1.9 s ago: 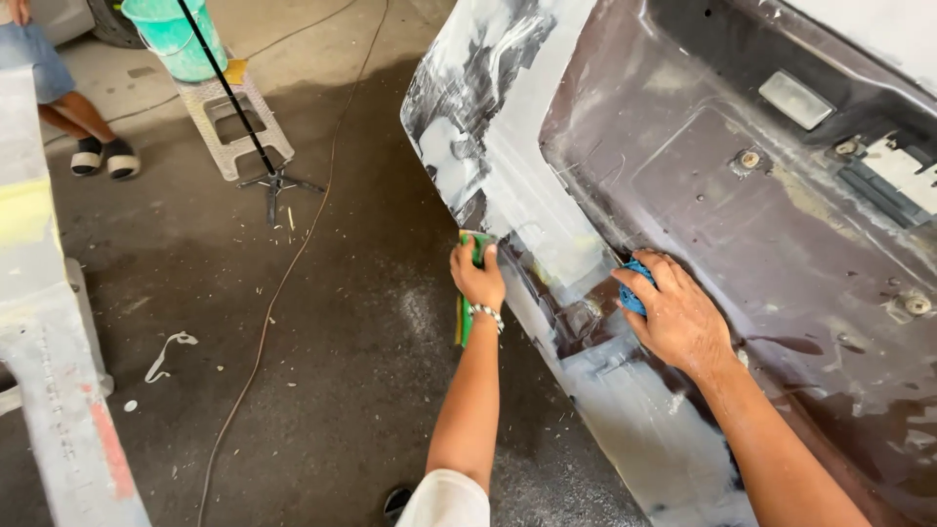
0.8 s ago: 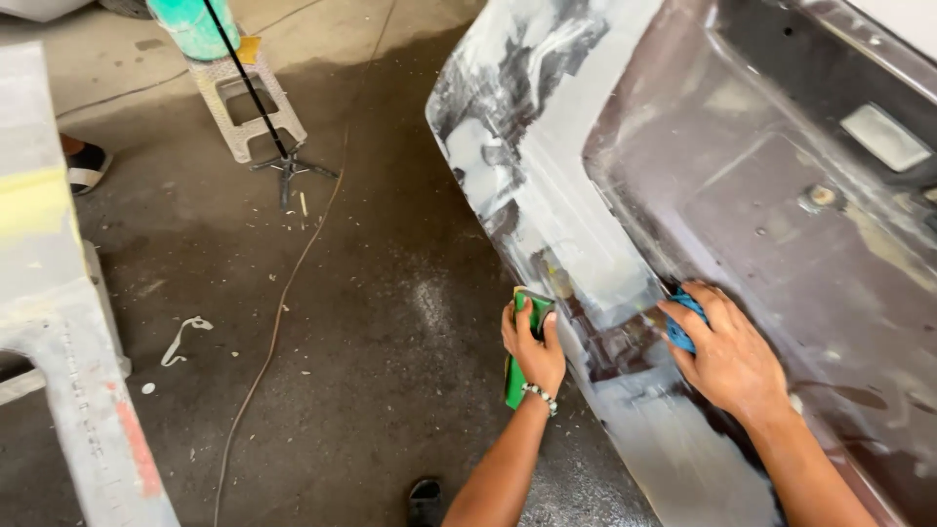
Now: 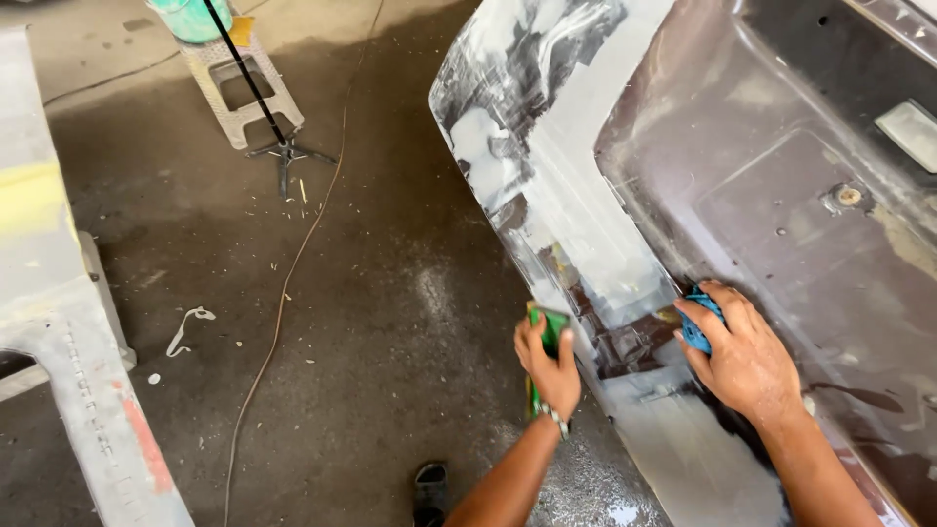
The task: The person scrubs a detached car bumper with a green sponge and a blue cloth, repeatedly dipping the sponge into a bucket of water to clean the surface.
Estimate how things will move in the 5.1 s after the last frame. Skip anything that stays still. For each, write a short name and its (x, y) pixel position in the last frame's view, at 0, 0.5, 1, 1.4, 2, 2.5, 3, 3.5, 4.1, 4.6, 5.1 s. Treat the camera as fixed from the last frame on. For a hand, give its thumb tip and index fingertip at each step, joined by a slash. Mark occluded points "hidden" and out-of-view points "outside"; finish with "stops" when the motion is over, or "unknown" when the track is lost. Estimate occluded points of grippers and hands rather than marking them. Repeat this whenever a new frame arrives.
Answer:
green sanding block: (545, 359) (572, 402) (580, 421) (563, 397) (567, 423) (565, 397) (551, 360) (546, 351) (560, 389) stops
left hand: (567, 333)/(542, 315) (560, 356)/(542, 341) (585, 384)/(561, 366) (588, 359)/(562, 339) (597, 378)/(566, 358) (588, 348)/(559, 333) (572, 319)/(546, 306) (569, 314)/(543, 301) (587, 351)/(559, 331) stops

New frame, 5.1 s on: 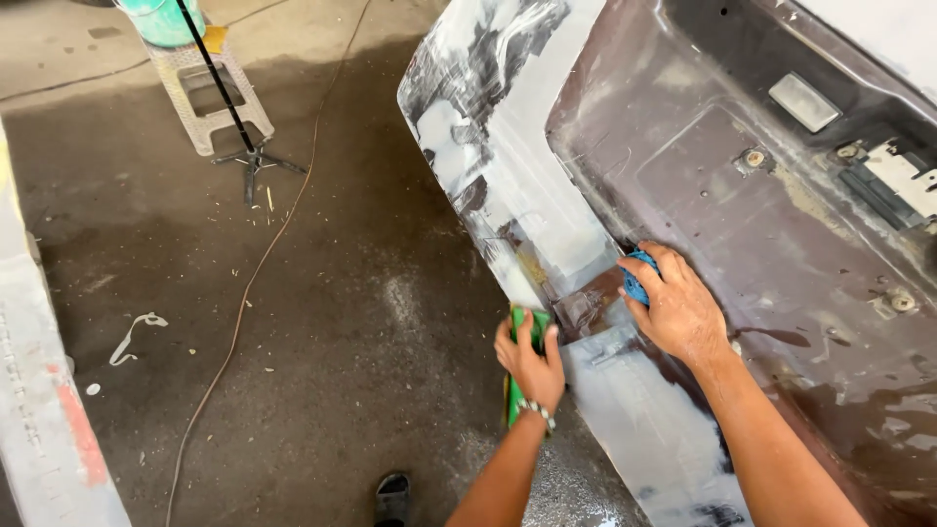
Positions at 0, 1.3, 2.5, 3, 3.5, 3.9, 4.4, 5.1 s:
green sanding block: (526, 366) (526, 362) (495, 318) (516, 353) (520, 359) (499, 320) (501, 316) (511, 334)
left hand: (556, 329)/(530, 311) (559, 331)/(536, 309) (523, 279)/(506, 262) (547, 323)/(531, 300) (554, 330)/(537, 309) (526, 281)/(508, 263) (529, 283)/(512, 263) (544, 304)/(525, 283)

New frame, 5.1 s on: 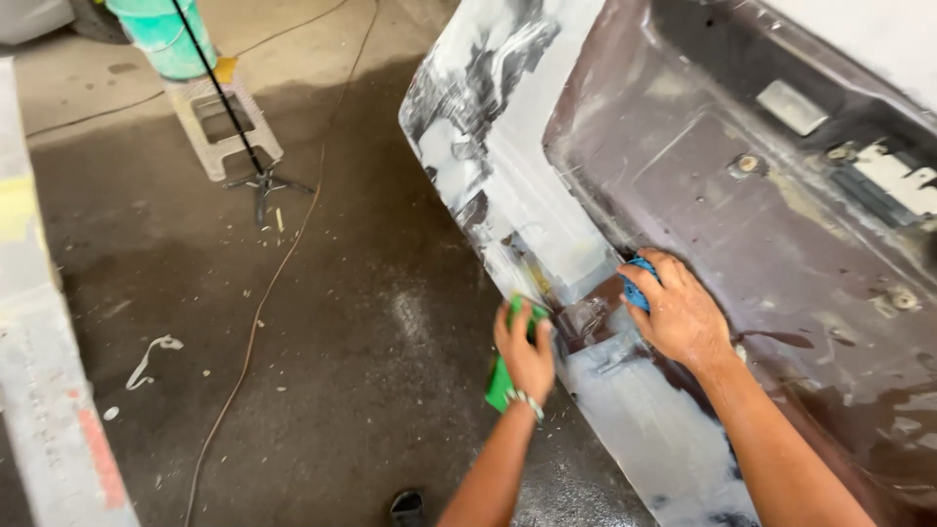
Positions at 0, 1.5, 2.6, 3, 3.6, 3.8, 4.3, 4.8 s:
green sanding block: (514, 353) (501, 334) (602, 465) outside outside outside outside outside
blue cloth: (638, 283) (629, 289) outside outside outside outside outside outside
left hand: (545, 323)/(526, 302) (527, 299)/(506, 283) (618, 483)/(606, 448) outside outside outside outside outside
right hand: (626, 303)/(623, 269) (617, 309)/(615, 276) outside outside outside outside outside outside

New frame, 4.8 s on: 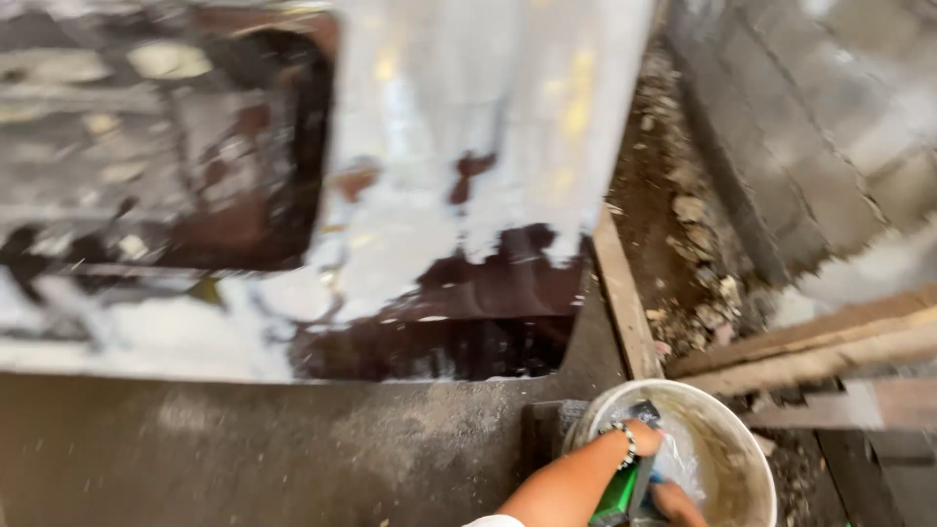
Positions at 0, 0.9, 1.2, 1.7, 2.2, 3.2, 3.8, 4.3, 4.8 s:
green sanding block: (624, 480) (294, 448) (251, 436) (259, 413) (281, 397) (247, 422) (345, 434) (346, 437) (242, 404)
blue cloth: (654, 480) (290, 333) (92, 317) (158, 339) (324, 321) (179, 369) (416, 345) (308, 358) (124, 294)
left hand: (671, 432)/(648, 435) (264, 397)/(258, 377) (207, 397)/(209, 381) (197, 392)/(209, 381) (286, 363)/(243, 368) (191, 413)/(194, 413) (298, 403)/(291, 398) (289, 412)/(289, 413) (207, 379)/(201, 386)
right hand: (650, 482)/(653, 480) (284, 363)/(245, 333) (83, 349)/(39, 324) (185, 370)/(150, 364) (326, 361)/(291, 331) (218, 419)/(177, 396) (428, 380)/(389, 366) (325, 390)/(278, 383) (138, 327)/(93, 310)

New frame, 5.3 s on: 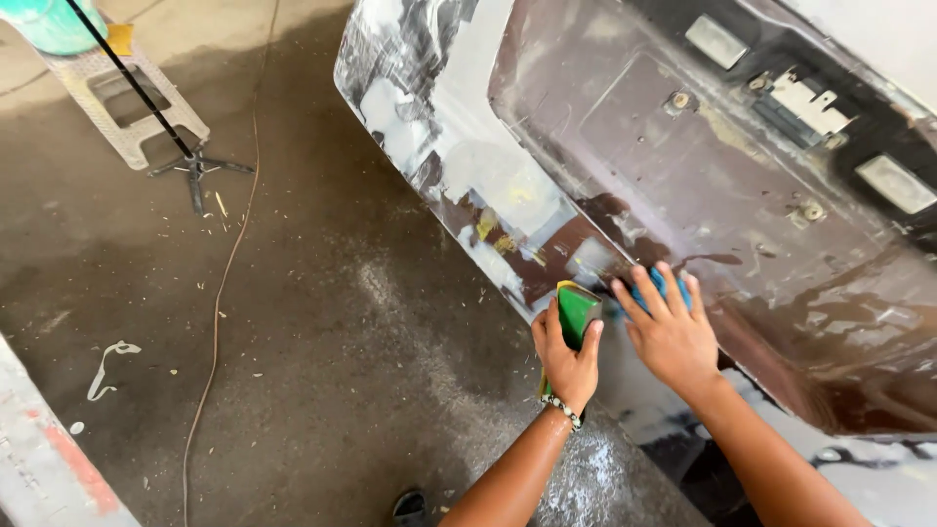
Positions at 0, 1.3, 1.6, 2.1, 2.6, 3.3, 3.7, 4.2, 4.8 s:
green sanding block: (571, 337) (543, 278) (592, 334) (535, 263) (594, 299) (532, 223) (537, 231) (576, 270) (528, 210)
left hand: (600, 323)/(554, 296) (576, 239)/(544, 220) (614, 288)/(572, 264) (565, 226)/(508, 212) (622, 286)/(575, 253) (543, 194)/(495, 181) (576, 228)/(511, 205) (615, 276)/(563, 239) (558, 199)/(509, 185)
right hand: (629, 319)/(621, 280) (650, 294)/(649, 281) stops

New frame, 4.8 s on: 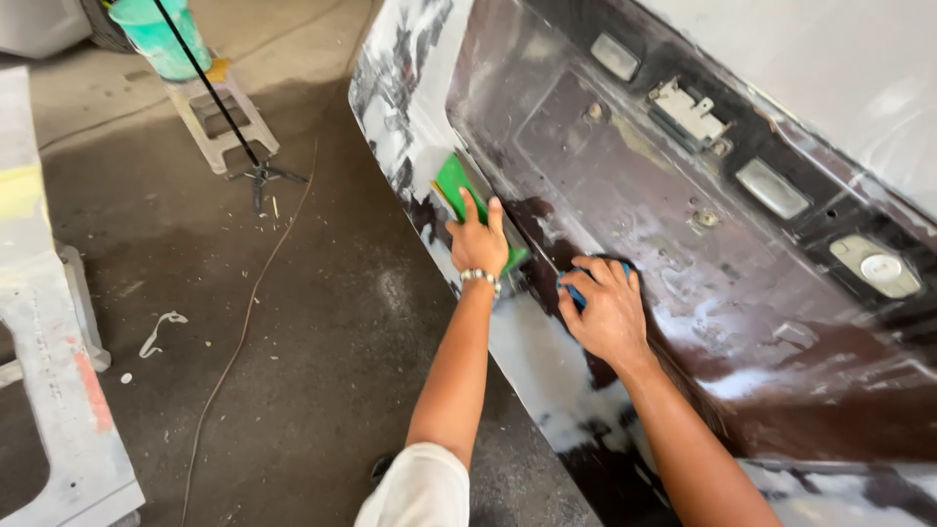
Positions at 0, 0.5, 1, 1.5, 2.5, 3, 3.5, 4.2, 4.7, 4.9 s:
green sanding block: (479, 215) (484, 223) (506, 255) (501, 255) (467, 213) (470, 229) (471, 243) (481, 230) (475, 205) (518, 266)
left hand: (502, 207)/(467, 193) (501, 204)/(465, 193) (525, 241)/(484, 219) (526, 251)/(488, 226) (488, 203)/(456, 191) (488, 222)/(455, 207) (491, 233)/(460, 218) (502, 221)/(469, 200) (499, 201)/(466, 184) (540, 262)/(503, 232)
right hand: (567, 296)/(568, 287) (570, 294)/(568, 287) (577, 284)/(575, 281) stops

